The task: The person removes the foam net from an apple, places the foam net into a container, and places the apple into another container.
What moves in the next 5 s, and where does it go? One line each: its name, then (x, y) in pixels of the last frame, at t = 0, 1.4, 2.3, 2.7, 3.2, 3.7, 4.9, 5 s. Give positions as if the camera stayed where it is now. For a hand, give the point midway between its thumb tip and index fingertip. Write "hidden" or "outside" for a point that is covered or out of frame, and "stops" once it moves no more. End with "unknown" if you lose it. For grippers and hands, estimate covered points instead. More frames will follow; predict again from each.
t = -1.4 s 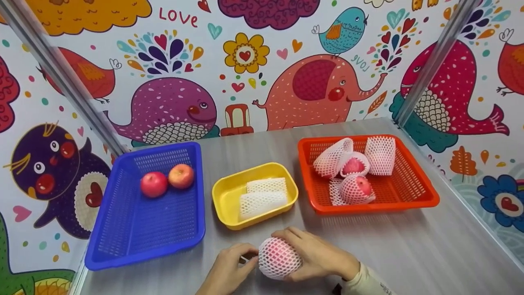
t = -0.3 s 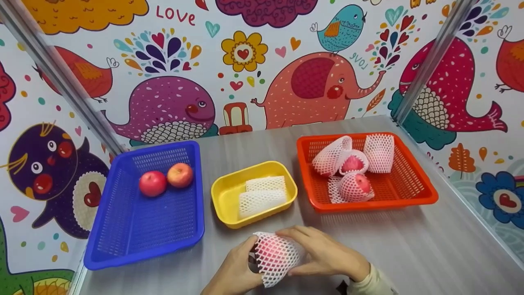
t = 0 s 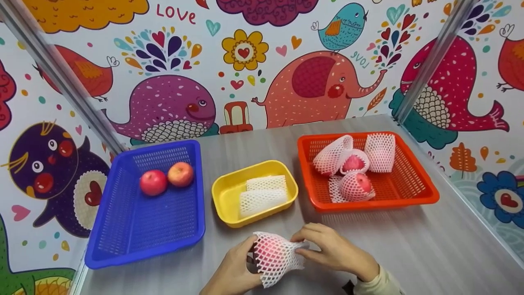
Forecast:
red apple: (271, 256) (257, 261) (259, 261) (259, 260) (210, 223) (182, 188) (180, 199) (180, 199)
white foam net: (276, 258) (256, 185) (251, 175) stops
left hand: (269, 261) (258, 264) (261, 265) (261, 263) (214, 226) (182, 191) (208, 213) (214, 221)
right hand: (293, 252) (273, 184) (295, 218) (304, 235) (306, 241) (308, 248) (307, 255) (307, 255)

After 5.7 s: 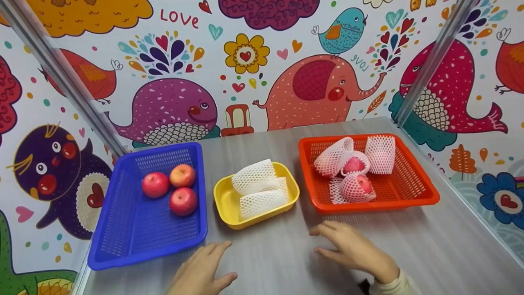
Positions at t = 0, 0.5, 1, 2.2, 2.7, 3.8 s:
red-yellow apple: (327, 165) (327, 165) (327, 164) (325, 160) (322, 176) (300, 230)
white foam net: (334, 156) (334, 156) (331, 161) (325, 160) (327, 179) (308, 233)
left hand: (235, 264) (238, 269) (237, 274) (243, 278) (246, 277) (255, 258)
right hand: (313, 246) (329, 178) (317, 162) (318, 164) (317, 183) (296, 237)

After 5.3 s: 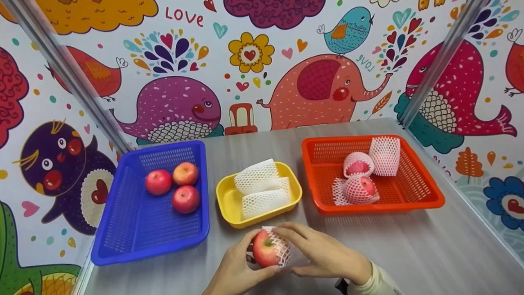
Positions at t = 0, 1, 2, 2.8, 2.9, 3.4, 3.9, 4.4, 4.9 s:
red-yellow apple: (269, 248) (258, 253) (260, 253) (259, 249) (257, 248) (205, 219) (161, 194) (152, 203) (155, 204)
white foam net: (279, 247) (264, 177) (268, 179) stops
left hand: (271, 251) (259, 255) (261, 256) (259, 251) (257, 248) (207, 219) (161, 194) (149, 206) (153, 203)
right hand: (281, 254) (270, 185) (269, 198) (299, 230) (300, 231) (302, 236) (305, 241) (307, 248) (307, 249)

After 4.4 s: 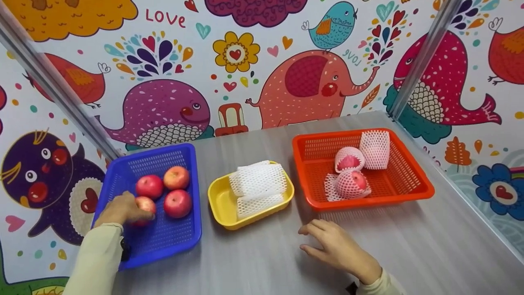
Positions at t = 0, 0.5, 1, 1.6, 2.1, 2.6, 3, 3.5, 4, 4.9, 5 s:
red apple: (353, 184) (353, 184) (353, 184) (353, 184) (353, 184) (353, 184) (350, 183) (350, 183) (350, 182) (334, 185) (327, 191)
white foam net: (346, 185) (346, 185) (346, 185) (346, 185) (346, 185) (346, 185) (341, 186) (340, 186) (339, 185) (324, 186) (317, 193)
left hand: (140, 212) (144, 209) (164, 213) (212, 250) (235, 258) (238, 260) (239, 264) (239, 268) stops
right hand: (300, 246) (301, 247) (299, 247) (296, 250) (296, 250) (313, 223) (348, 185) (349, 188) (348, 185) (332, 187) (325, 194)

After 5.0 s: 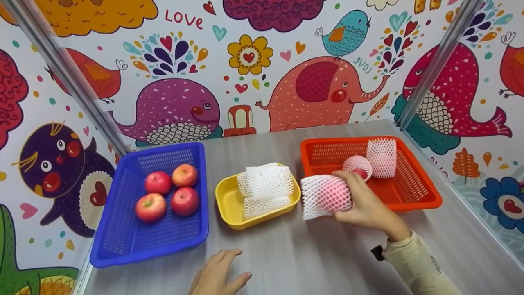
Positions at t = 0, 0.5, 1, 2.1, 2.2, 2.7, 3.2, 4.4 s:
red apple: (335, 195) (301, 229) (285, 251) (284, 255) (284, 255) (275, 259) (265, 260) (244, 264)
white foam net: (325, 197) (292, 230) (276, 254) (277, 257) (276, 257) (269, 264) (266, 264) (243, 172)
left hand: (247, 268) (246, 268) (247, 270) (256, 270) (257, 272) (273, 271) (267, 265) (245, 265)
right hand: (332, 198) (300, 231) (283, 254) (282, 258) (281, 259) (275, 265) (281, 261) (259, 184)

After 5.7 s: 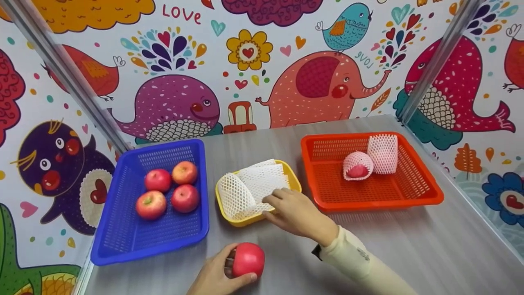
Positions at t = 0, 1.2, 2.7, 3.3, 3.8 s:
red apple: (248, 261) (196, 222) (163, 222) stops
left hand: (249, 263) (199, 223) (206, 229) (227, 253) (230, 252)
right hand: (263, 213) (295, 232) (299, 234) stops

